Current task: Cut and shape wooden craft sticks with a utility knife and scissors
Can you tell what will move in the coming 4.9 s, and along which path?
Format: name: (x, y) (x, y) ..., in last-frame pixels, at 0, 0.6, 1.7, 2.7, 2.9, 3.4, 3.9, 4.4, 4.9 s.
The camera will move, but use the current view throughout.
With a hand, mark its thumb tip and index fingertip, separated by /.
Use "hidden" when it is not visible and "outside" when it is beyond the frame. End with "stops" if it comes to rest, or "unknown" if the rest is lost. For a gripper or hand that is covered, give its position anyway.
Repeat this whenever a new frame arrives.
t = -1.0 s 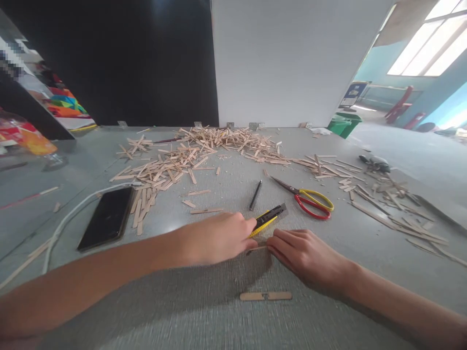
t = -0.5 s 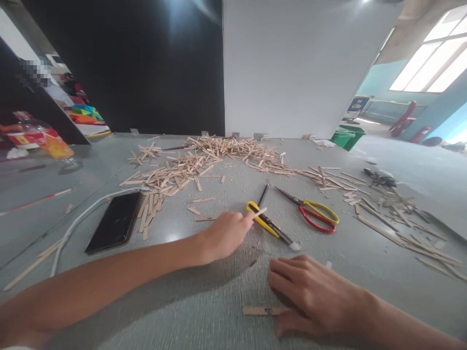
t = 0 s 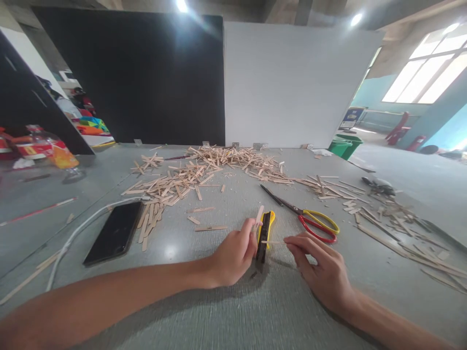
wooden craft stick with side notch: (281, 242) (279, 239) (273, 240) (271, 247) (269, 251) (266, 250) (266, 246) (266, 243) (265, 242)
slotted wooden craft stick: (258, 218) (265, 224) (270, 232) (272, 247) (270, 251) (266, 248) (266, 240) stops
left hand: (258, 232)/(263, 228) (262, 243)/(267, 220) (266, 244)/(271, 227) (278, 264)/(268, 253) (277, 273)/(272, 257) (275, 270)/(267, 255) (273, 262)/(264, 250) (276, 257)/(268, 250) (274, 256)/(265, 247)
right hand: (293, 245)/(286, 246) (293, 247)/(290, 248) (283, 247)/(280, 248) (278, 254)/(276, 255) (278, 258)/(276, 262) (278, 260)/(271, 260) (279, 257)/(271, 256) (278, 252)/(271, 251) (278, 251)/(271, 251)

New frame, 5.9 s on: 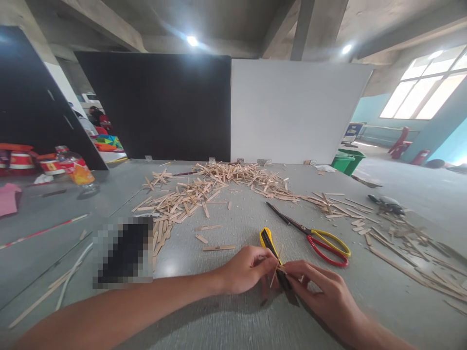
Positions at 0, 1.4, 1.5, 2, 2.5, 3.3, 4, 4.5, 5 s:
yellow and black utility knife: (271, 249) (271, 240) (276, 239) (279, 236) (285, 237) stops
wooden craft stick with side notch: (279, 266) (271, 256) (271, 256) hidden hidden (278, 280) (306, 255) (292, 260) (288, 263)
slotted wooden craft stick: (277, 265) hidden hidden (280, 261) (258, 230) (260, 234) (260, 259) (268, 262) (272, 275)
left hand: (284, 259)/(280, 277) (250, 263)/(257, 258) (247, 263)/(255, 257) (270, 264)/(275, 267) (261, 237)/(263, 245) (261, 239)/(269, 242) (260, 240)/(266, 258) (280, 284)/(277, 275) (274, 274)/(285, 282)
right hand: (290, 276)/(283, 275) (289, 269)/(277, 255) (291, 264)/(282, 251) (296, 265)/(284, 249) (287, 272)/(280, 273) (291, 271)/(286, 276) (305, 255)/(303, 262) (306, 268)/(300, 266) (304, 272)/(301, 275)

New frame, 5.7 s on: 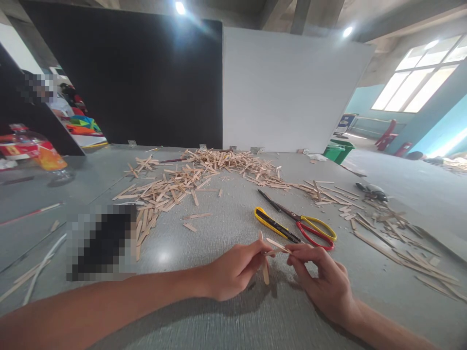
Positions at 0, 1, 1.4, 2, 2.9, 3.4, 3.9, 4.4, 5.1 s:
wooden craft stick with side notch: (282, 248) (269, 253) (272, 252) (270, 252) (267, 253) (265, 256) (268, 255) (267, 254) (263, 261)
slotted wooden craft stick: (263, 260) (267, 266) (267, 263) (268, 264) (266, 266) (266, 268) (267, 271) (267, 274) (268, 280)
left hand: (266, 261)/(278, 262) (267, 258)/(273, 255) (267, 260)/(272, 263) (272, 246)/(264, 253) (268, 239)/(260, 252) (268, 240)/(260, 254) (271, 243)/(259, 257) (273, 247)/(263, 259) (274, 254)/(263, 260)
right hand: (295, 257)/(294, 261) (280, 267)/(275, 269) (283, 262)/(277, 261) (278, 264)/(276, 264) (279, 258)/(272, 248) (279, 262)/(271, 254) (280, 260)/(274, 251) (279, 264)/(279, 258) (275, 278)/(267, 276)

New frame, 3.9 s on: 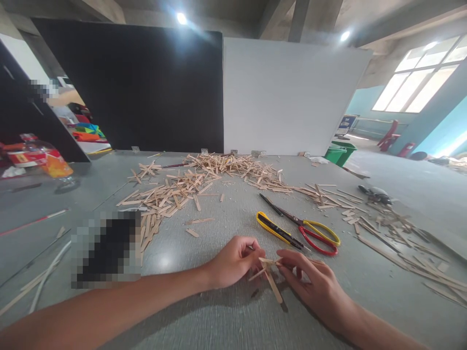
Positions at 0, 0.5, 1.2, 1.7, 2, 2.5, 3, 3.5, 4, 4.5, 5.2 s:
slotted wooden craft stick: (270, 278) (270, 281) (271, 288) (271, 264) (273, 271) (272, 253) (273, 258) (270, 261) (269, 264) (268, 256) (268, 253)
left hand: (273, 249)/(262, 263) (275, 254)/(266, 265) (276, 260)/(266, 267) (270, 253)/(264, 240) (280, 306)/(275, 246) (277, 269)/(277, 256) (282, 274)/(280, 280) (281, 279)/(279, 268) (277, 257)/(283, 267) (273, 249)/(278, 255) (279, 264)/(279, 254)
right hand: (282, 267)/(277, 257) (282, 271)/(281, 264) (278, 286)/(270, 283) (287, 266)/(284, 267) (288, 269)/(287, 273) (284, 267)/(282, 269) (282, 269)/(279, 270) (281, 271)/(275, 273) (280, 272)/(274, 273) (287, 265)/(273, 262) (285, 263)/(275, 254)

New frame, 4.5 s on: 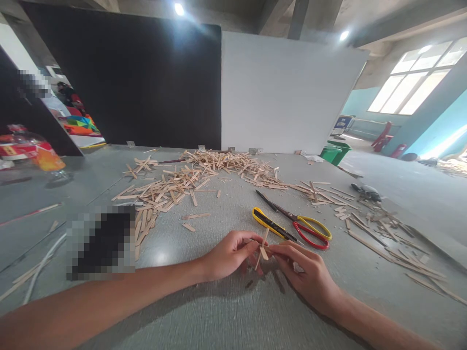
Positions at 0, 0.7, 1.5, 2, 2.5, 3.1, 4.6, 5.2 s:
left hand: (267, 241)/(272, 248) (272, 255)/(273, 247) (270, 251)/(263, 233) (271, 253)/(269, 250) (272, 254)/(271, 253) (272, 254)/(271, 255) (272, 263)/(270, 252) (272, 257)/(271, 255)

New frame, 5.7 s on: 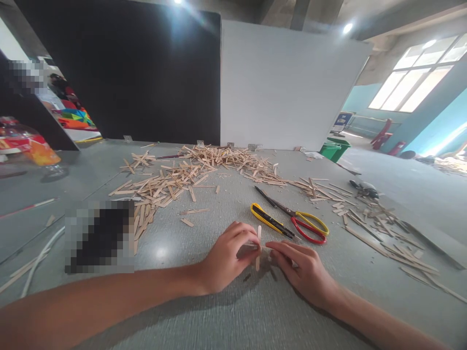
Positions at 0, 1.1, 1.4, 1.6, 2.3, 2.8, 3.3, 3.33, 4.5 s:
wooden craft stick with side notch: (263, 248) (261, 247) (261, 247) (261, 245) (261, 243) (260, 244) (261, 243) (261, 243) (263, 237)
slotted wooden craft stick: (258, 247) (256, 246) (257, 247) (257, 246) (257, 243) (257, 242) (258, 244) (258, 244) (262, 237)
left hand: (262, 251)/(262, 248) (259, 248)/(260, 246) (259, 248)/(261, 244) (259, 249)/(261, 241) (264, 247)/(265, 241) (265, 246)/(266, 241) (264, 251)/(267, 236) (264, 251)/(267, 236) (262, 236)/(257, 240)
right hand: (275, 252)/(264, 250) (273, 255)/(259, 249) (273, 254)/(259, 248) (273, 252)/(260, 248) (275, 251)/(261, 244) (274, 246)/(260, 242) (278, 246)/(262, 244) (278, 246)/(262, 244) (281, 243)/(268, 235)

